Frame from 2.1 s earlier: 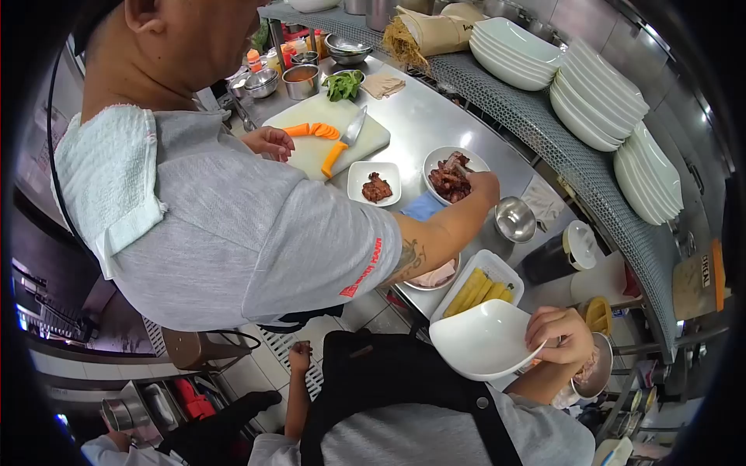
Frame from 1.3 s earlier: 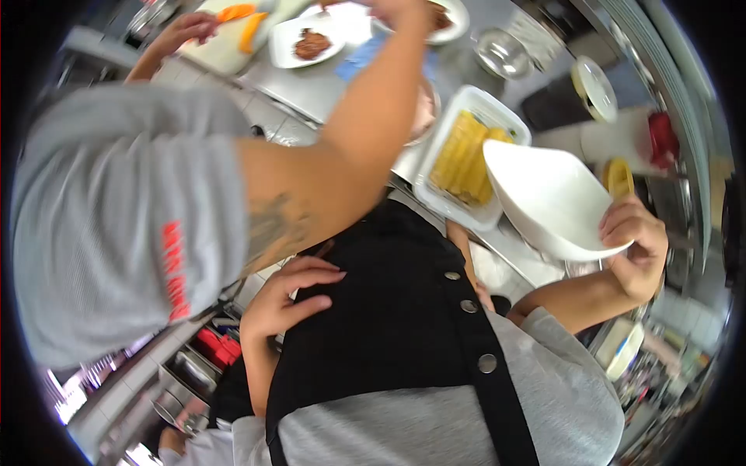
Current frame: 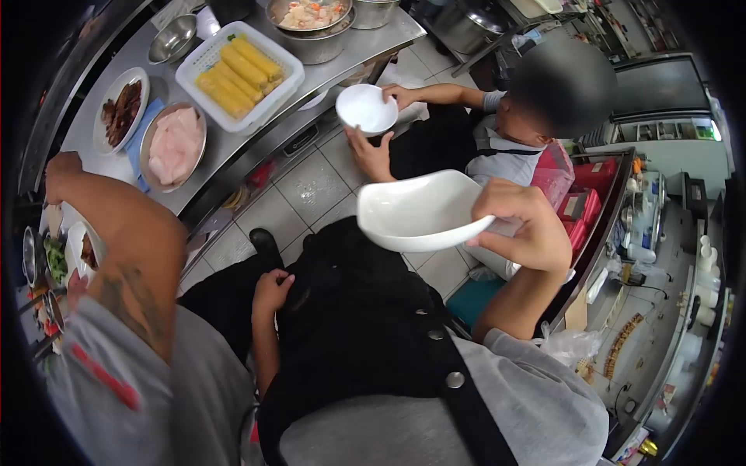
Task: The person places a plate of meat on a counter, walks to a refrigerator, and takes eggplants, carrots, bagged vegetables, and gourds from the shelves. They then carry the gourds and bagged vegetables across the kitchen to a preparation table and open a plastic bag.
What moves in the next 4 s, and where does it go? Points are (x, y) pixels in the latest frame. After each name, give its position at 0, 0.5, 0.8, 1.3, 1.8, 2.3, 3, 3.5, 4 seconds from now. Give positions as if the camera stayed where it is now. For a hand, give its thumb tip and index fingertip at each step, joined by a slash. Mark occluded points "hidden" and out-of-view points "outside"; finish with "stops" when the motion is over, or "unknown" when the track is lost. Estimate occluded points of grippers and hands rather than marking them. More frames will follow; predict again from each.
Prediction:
white square bowl: (421, 211) (512, 254) (514, 254) (501, 256) (388, 286) (188, 304) (123, 214) stops
left hand: (288, 276)/(284, 278) (351, 314)/(351, 306) (369, 319)/(365, 309) (323, 306)/(325, 305) (287, 350)/(267, 351) (172, 333)/(177, 314) (118, 268)/(125, 260) (123, 317)/(127, 313) (120, 326)/(124, 322)
right hand: (477, 248)/(481, 227) (543, 284)/(552, 273) (545, 283)/(554, 272) (538, 289)/(548, 277) (439, 311)/(437, 302) (198, 347)/(185, 348) (91, 143)/(92, 136) (103, 94)/(105, 82) (64, 109)/(75, 104)

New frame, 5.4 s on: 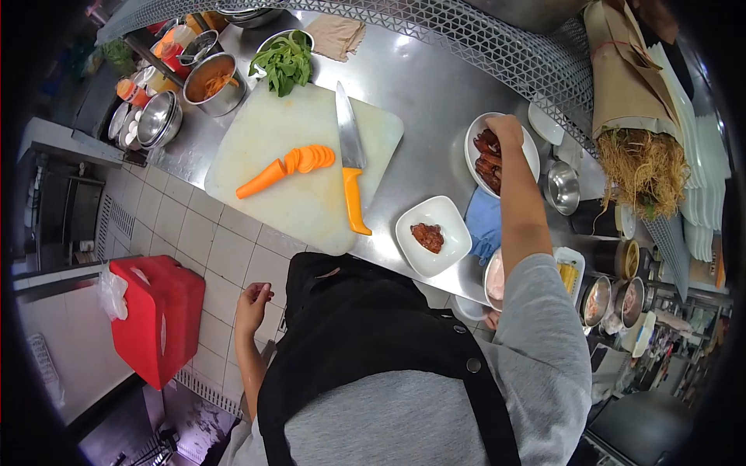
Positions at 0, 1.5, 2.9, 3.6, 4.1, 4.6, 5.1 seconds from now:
metal tongs: (490, 136) (533, 134) stops
left hand: (267, 285)/(268, 288) (285, 238)/(283, 237) (295, 230)/(290, 226) (289, 239)/(285, 235) (256, 275)/(255, 273) (255, 253)/(253, 248) (373, 237)/(373, 220)
right hand: (492, 125)/(499, 126) (499, 227)/(509, 221) (493, 227)/(504, 221) (520, 156)/(528, 157) (503, 141)/(508, 137) (511, 145)/(517, 145) (460, 223)/(468, 224)

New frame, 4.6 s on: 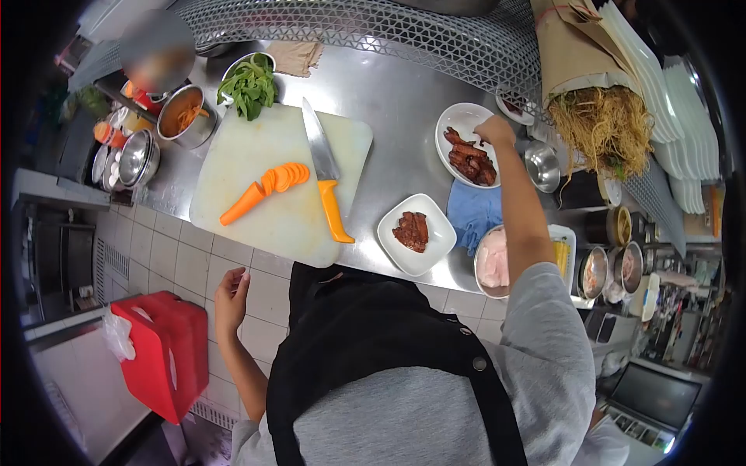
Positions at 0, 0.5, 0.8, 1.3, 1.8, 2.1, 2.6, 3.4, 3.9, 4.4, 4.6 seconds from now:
white square bowl: (416, 235) (416, 235) (415, 234) (396, 203) (536, 339) (546, 400) (515, 451) outside outside outside outside
portion of roasted meat: (410, 232) (410, 232) (407, 232) (387, 202) (526, 334) (542, 395) (516, 446) outside outside outside outside
left hand: (246, 275)/(243, 271) (354, 243)/(353, 228) (387, 227)/(383, 216) (367, 200)/(370, 189) (531, 340)/(530, 318) (550, 389)/(547, 389) (529, 438)/(527, 437) outside outside outside outside
right hand: (482, 132)/(488, 131) (438, 217)/(447, 217) (473, 312)/(474, 315) (490, 408)/(483, 405) outside outside outside outside outside outside outside

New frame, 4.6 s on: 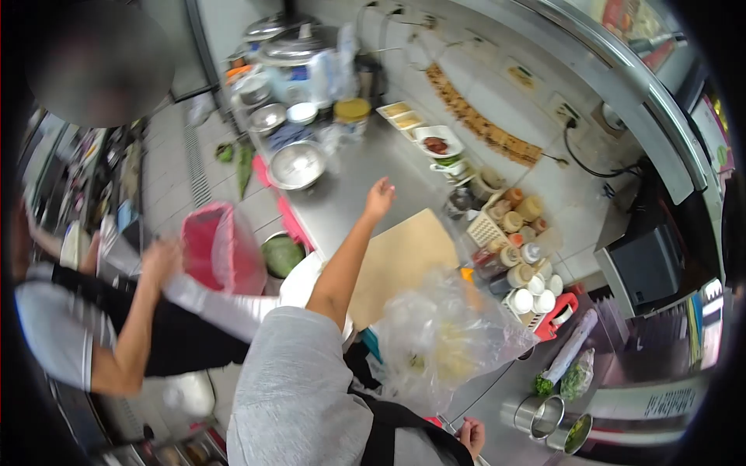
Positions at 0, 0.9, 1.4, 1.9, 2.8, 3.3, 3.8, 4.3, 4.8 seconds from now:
left hand: (390, 187)/(384, 179) outside outside (192, 452)/(195, 454) (114, 326)/(119, 328) (123, 339)/(125, 345) (130, 269)/(130, 274) (134, 191)/(135, 195) (157, 140)/(152, 147)
right hand: (466, 420)/(462, 424) outside unknown

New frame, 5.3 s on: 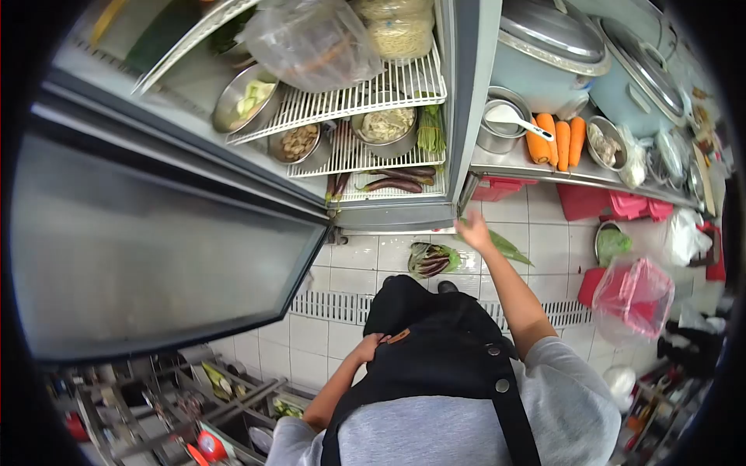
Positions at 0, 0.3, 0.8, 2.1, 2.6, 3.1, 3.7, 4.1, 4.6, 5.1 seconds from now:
pair of long purple eggplants: hidden hidden hidden hidden hidden hidden hidden (433, 260) (415, 260) (404, 251)
left hand: (387, 340)/(385, 343) (362, 333)/(359, 334) (378, 206)/(378, 203) (352, 115)/(344, 110) (356, 121)/(347, 116) (374, 177)/(370, 168) (428, 265)/(430, 257) (427, 267)/(429, 256) (403, 263)/(404, 256) (403, 260)/(396, 253)
right hand: (456, 223)/(470, 210) (450, 147)/(484, 132) (454, 153)/(466, 147) (445, 158)/(461, 147) (478, 154)/(482, 142) (421, 239)/(424, 236) (436, 253)/(442, 244) (437, 253)/(441, 255) (433, 252)/(434, 259) (425, 250)/(428, 256)

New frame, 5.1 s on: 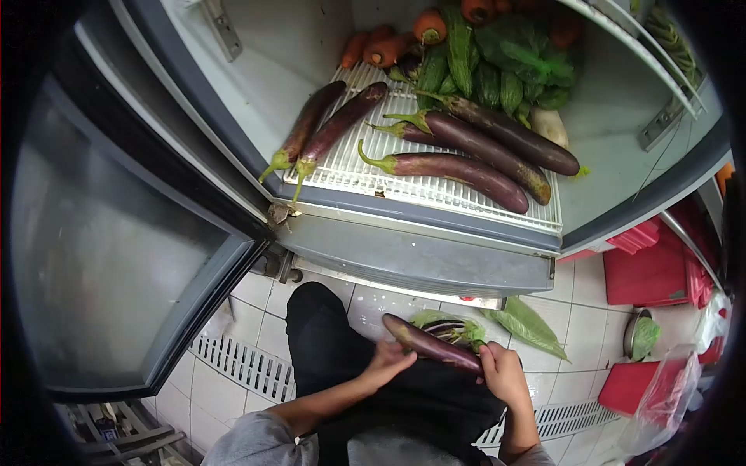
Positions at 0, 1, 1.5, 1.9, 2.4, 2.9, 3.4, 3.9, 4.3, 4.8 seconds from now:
pair of long purple eggplants: (434, 346) (503, 279) (510, 375) (507, 375) (516, 349) (378, 29) (283, 32) (283, 32) (283, 32) hidden
pair of carrots: (367, 47) (367, 47) (374, 35) (375, 38) (371, 38) (340, 47) (309, 300) (292, 319) (271, 332) (277, 332)
long purple eggplant: (340, 125) (340, 125) (340, 125) (340, 125) (340, 125) (340, 125) (340, 125) (345, 106) (341, 47) hidden
long purple eggplant: (308, 122) (308, 122) (308, 122) (308, 122) (308, 122) (308, 122) (308, 122) (308, 122) (308, 122) (319, 45)
left hand: (412, 355)/(395, 333) (449, 196)/(429, 179) (377, 33)/(368, 34) (387, 29)/(378, 27) (386, 32)/(374, 41) (351, 53)/(335, 69) (306, 344)/(295, 308) (292, 364)/(278, 329) (273, 370)/(260, 343) (281, 365)/(267, 340)
right hand: (483, 350)/(483, 362) (476, 336)/(498, 253) (481, 430)/(502, 383) (473, 439)/(507, 391) (487, 417)/(510, 362) (381, 49)/(391, 46) (321, 67)/(359, 55) (316, 109)/(332, 87) (313, 55)/(365, 37) (309, 35)/(345, 17)

